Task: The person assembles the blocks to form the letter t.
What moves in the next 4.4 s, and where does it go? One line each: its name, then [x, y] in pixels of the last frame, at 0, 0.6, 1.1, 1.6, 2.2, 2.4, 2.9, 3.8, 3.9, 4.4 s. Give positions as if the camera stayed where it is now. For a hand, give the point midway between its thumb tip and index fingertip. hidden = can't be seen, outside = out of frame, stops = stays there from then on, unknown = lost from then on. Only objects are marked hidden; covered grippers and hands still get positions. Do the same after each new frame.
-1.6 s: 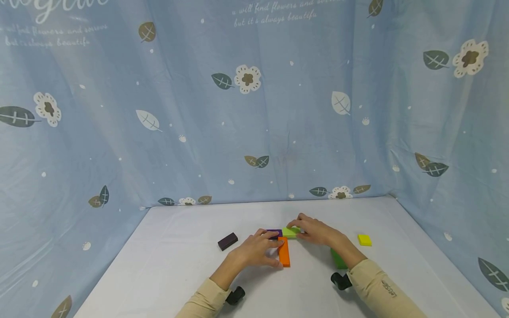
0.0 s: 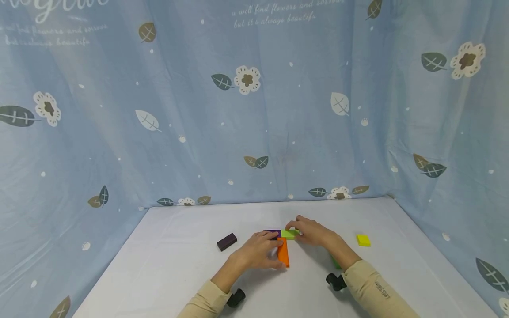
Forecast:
left hand: [283, 258] [282, 258] [282, 258] [282, 260] [281, 259] [281, 258] [276, 259] [237, 244] [235, 243] [227, 244]
right hand: [291, 237] [290, 238] [286, 240] [281, 251] stops

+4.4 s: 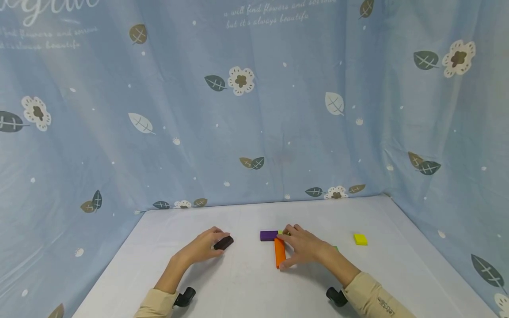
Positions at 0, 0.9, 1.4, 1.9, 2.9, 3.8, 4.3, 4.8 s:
dark brown block: [224, 243] [225, 247] [224, 248] [224, 248] [224, 244] [228, 237] [234, 234] [244, 229]
left hand: [224, 246] [221, 249] [221, 250] [221, 251] [222, 247] [226, 240] [232, 236] [242, 231]

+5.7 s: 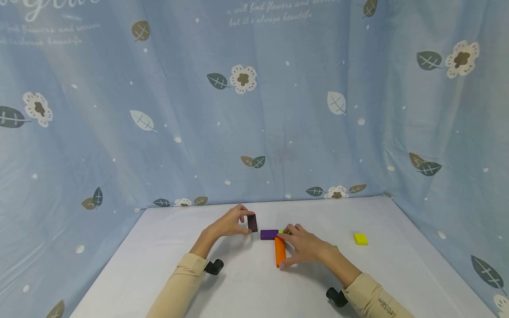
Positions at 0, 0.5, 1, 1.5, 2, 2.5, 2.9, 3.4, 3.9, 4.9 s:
dark brown block: [252, 223] [260, 222] [266, 222] [272, 222] [274, 221] stops
left hand: [251, 225] [259, 225] [265, 224] [272, 223] [274, 223] stops

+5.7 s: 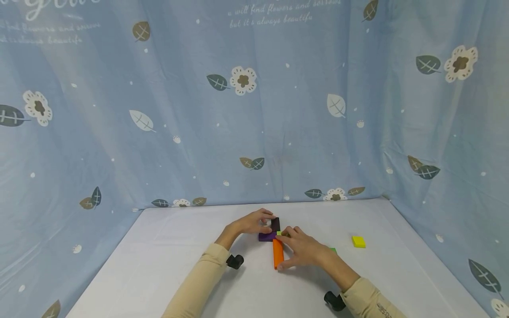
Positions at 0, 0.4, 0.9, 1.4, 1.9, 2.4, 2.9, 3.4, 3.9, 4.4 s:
left hand: [272, 227] [273, 234] [277, 244] stops
right hand: [275, 256] [275, 256] [275, 255] [275, 256] [275, 256] [275, 256] [286, 251] [314, 243] [339, 239] [357, 243]

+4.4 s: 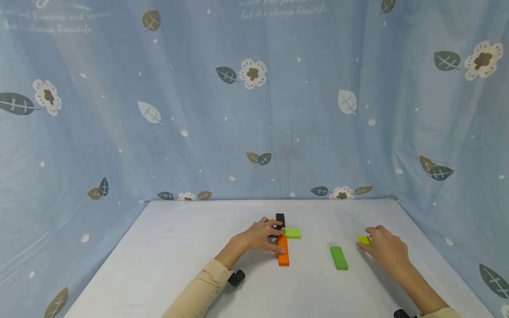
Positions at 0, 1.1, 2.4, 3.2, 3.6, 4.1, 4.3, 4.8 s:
small yellow block: [364, 240] [365, 239] [364, 239] [361, 235] [357, 235] [350, 236] [347, 237] [340, 238]
right hand: [364, 243] [368, 245] [368, 243] [362, 241] [358, 240] [351, 241] [348, 241] [340, 244]

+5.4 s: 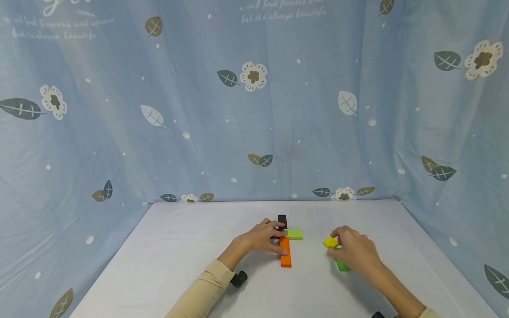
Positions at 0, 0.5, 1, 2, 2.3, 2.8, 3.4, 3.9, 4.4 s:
small yellow block: [331, 242] [325, 246] [318, 251] [302, 264] [299, 269] [295, 273] stops
right hand: [331, 248] [325, 251] [319, 256] [301, 271] [299, 275] [294, 279] stops

